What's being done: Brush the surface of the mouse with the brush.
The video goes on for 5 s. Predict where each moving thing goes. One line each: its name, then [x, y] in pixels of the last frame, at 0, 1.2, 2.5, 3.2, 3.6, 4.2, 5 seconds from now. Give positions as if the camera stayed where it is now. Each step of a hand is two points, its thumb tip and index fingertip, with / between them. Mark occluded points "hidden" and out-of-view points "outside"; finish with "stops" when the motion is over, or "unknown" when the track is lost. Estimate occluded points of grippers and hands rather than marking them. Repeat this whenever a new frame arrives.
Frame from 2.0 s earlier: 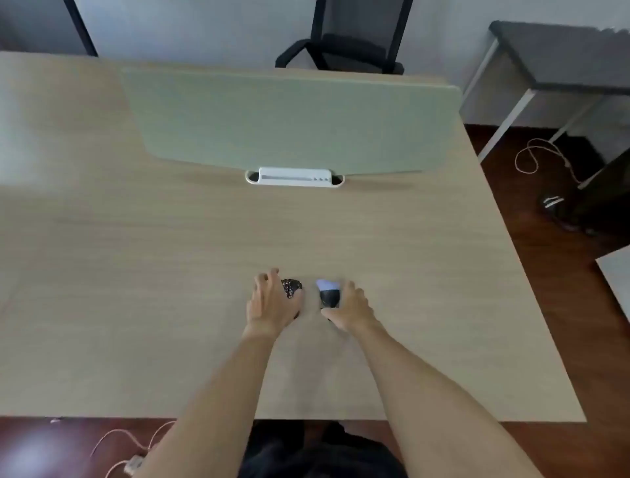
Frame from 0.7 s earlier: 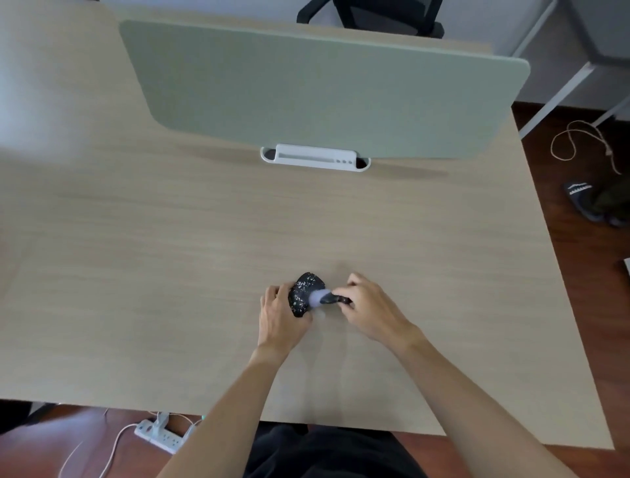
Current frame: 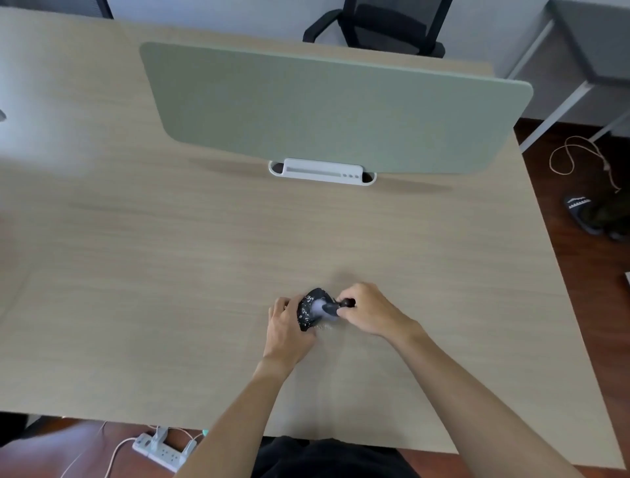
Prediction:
black computer mouse: [312, 309] [310, 310] [306, 294] stops
small black brush with lavender bristles: [333, 309] [332, 286] [330, 301] [333, 301] [327, 300] [333, 305] [330, 307]
left hand: [309, 328]/[307, 297] [310, 328]/[297, 295] [327, 316]/[303, 275] [310, 323]/[303, 270] [297, 301]/[316, 276] [292, 295]/[315, 279] [293, 305]/[312, 281]
right hand: [346, 310]/[348, 318] [338, 283]/[348, 289] [334, 295]/[337, 302] [339, 300]/[339, 307] [330, 305]/[327, 306] [341, 311]/[332, 303] [339, 317]/[330, 311]

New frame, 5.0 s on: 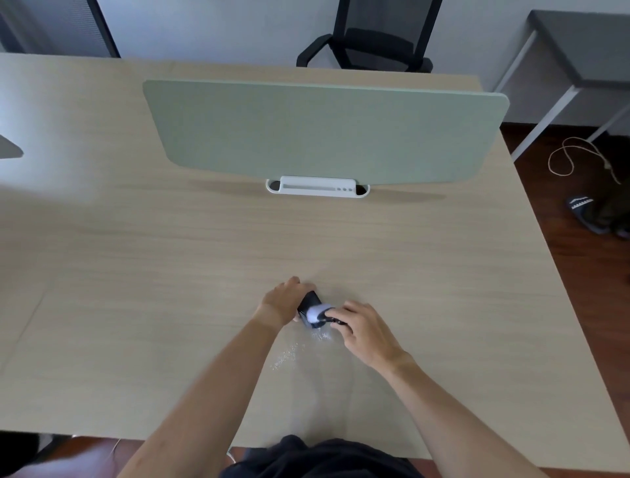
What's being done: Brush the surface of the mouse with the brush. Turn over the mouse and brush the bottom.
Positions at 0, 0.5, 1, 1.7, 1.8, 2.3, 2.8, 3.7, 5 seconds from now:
small black brush with lavender bristles: [327, 316] [323, 319] [323, 319] [326, 317] [333, 314] [322, 312] [328, 304] [329, 292] [330, 286]
left hand: [292, 317]/[310, 292] [297, 326]/[306, 297] [293, 327]/[303, 298] [303, 321]/[293, 300] [302, 322]/[292, 301] [300, 323]/[291, 300] [304, 327]/[291, 303] [321, 334]/[297, 287] [329, 333]/[287, 275]
right hand: [336, 326]/[327, 320] [328, 316]/[323, 319] [332, 321]/[319, 322] [333, 317]/[336, 316] [338, 317]/[343, 317] [326, 305]/[331, 306] [333, 301]/[340, 307] [329, 286]/[337, 294] [330, 283]/[337, 291]

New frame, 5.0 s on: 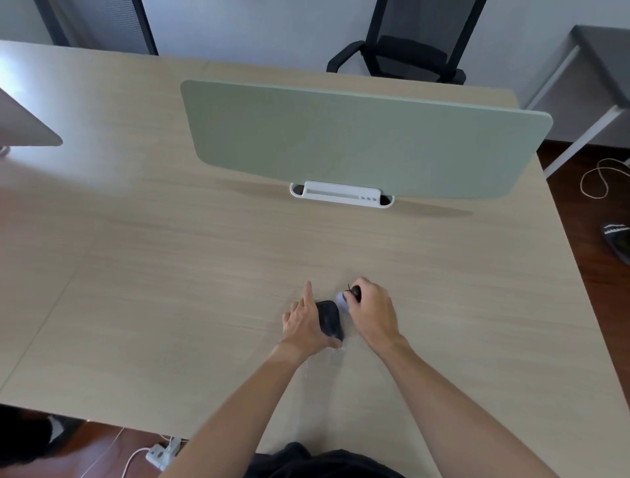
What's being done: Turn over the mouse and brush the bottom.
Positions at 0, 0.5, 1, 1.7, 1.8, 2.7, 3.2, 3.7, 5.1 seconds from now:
small black brush with lavender bristles: [349, 297] [335, 308] [343, 296] [337, 295] [330, 286] [354, 322] [353, 303] [351, 317] [354, 317]
left hand: [345, 345]/[306, 282] [341, 349]/[304, 281] [341, 339]/[300, 288] [338, 341]/[300, 286] [341, 342]/[300, 285] [341, 338]/[307, 290] [342, 332]/[315, 303] [304, 321]/[336, 304] [306, 315]/[339, 311]
right hand: [349, 294]/[356, 303] [337, 299]/[346, 308] [348, 294]/[354, 303] [343, 290]/[344, 293] [336, 284]/[336, 287] [363, 315]/[363, 320] [358, 301]/[361, 307] [354, 318]/[360, 322] [359, 317]/[367, 322]

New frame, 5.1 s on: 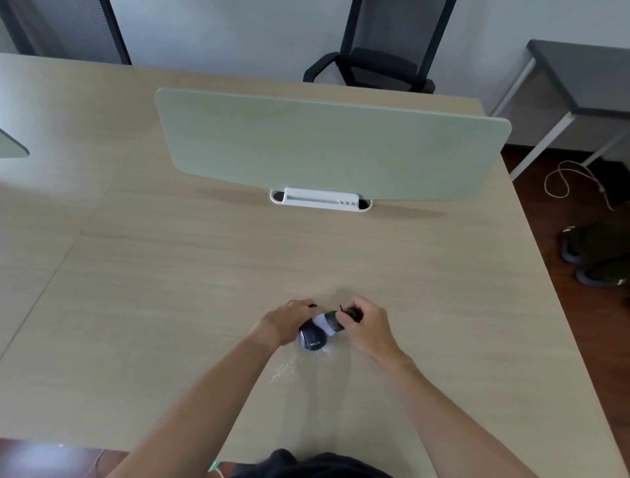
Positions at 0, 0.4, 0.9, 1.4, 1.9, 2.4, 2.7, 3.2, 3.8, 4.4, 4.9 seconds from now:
small black brush with lavender bristles: [337, 319] [330, 328] [327, 336] [323, 348] [330, 332] [319, 350] [332, 331] [327, 344] [339, 334] [335, 318] [321, 317]
left hand: [290, 320]/[323, 314] [295, 316]/[327, 308] [295, 318]/[326, 316] [299, 320]/[319, 313] [294, 324]/[313, 310] [301, 335]/[302, 318] [303, 337]/[300, 315] [305, 340]/[297, 317] [302, 340]/[295, 316] [288, 329]/[308, 306] [317, 352]/[287, 288]
right hand: [342, 318]/[349, 323] [336, 325]/[346, 330] [330, 337]/[342, 341] [323, 347]/[338, 348] [332, 337]/[346, 344] [320, 347]/[331, 350] [332, 339]/[340, 340] [336, 348]/[340, 349] [346, 345]/[343, 342] [334, 319]/[348, 329] [322, 320]/[329, 324]

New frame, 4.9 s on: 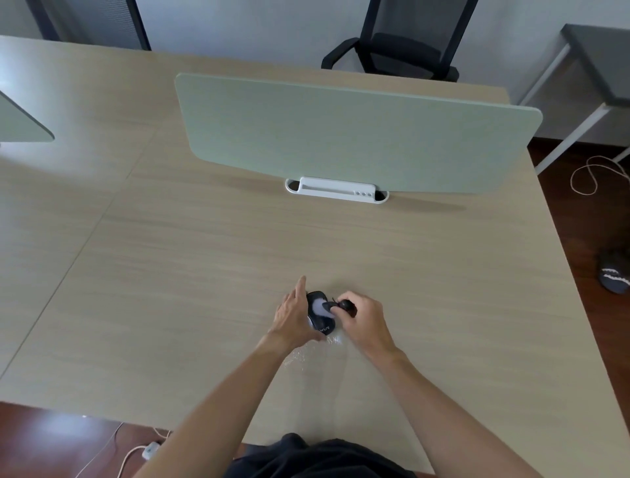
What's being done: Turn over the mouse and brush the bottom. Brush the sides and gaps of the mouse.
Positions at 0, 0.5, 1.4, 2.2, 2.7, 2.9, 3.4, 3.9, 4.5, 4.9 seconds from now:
small black brush with lavender bristles: [334, 307] [338, 293] [340, 284] [339, 312] [345, 316] [343, 289] [347, 305] [346, 300] [312, 295] [313, 291]
left hand: [329, 341]/[301, 277] [332, 335]/[297, 276] [330, 337]/[298, 268] [324, 338]/[313, 268] [325, 338]/[311, 268] [326, 339]/[307, 267] [330, 320]/[310, 286] [325, 330]/[307, 309] [324, 332]/[298, 290] [324, 333]/[292, 278]
right hand: [335, 310]/[342, 315] [340, 294]/[345, 299] [343, 281]/[350, 288] [349, 313]/[354, 317] [352, 319]/[362, 324] [346, 292]/[348, 297] [351, 305]/[362, 311] [352, 300]/[362, 307] [325, 297]/[318, 298] [325, 290]/[319, 291]

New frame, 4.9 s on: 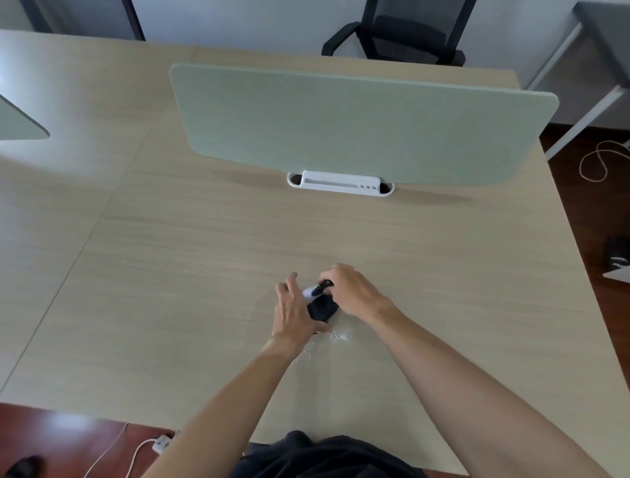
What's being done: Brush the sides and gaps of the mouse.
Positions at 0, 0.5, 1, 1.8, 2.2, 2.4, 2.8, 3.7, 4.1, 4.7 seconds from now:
small black brush with lavender bristles: [319, 289] [344, 290] [353, 302] [347, 304] [352, 296] [341, 291] [342, 282] [319, 300] [329, 306] [347, 302]
left hand: [331, 332]/[297, 276] [329, 329]/[309, 278] [329, 330]/[309, 286] [321, 336]/[307, 289] [333, 329]/[309, 284] [331, 331]/[311, 283] [328, 329]/[304, 298] [335, 325]/[302, 287] [330, 322]/[304, 289] [304, 330]/[310, 294]
right hand: [331, 288]/[325, 289] [350, 290]/[358, 299] [356, 303]/[367, 314] [351, 306]/[354, 316] [355, 296]/[365, 308] [351, 291]/[361, 299] [350, 284]/[355, 291] [323, 309]/[328, 311] [329, 312]/[333, 315] [350, 302]/[353, 307]

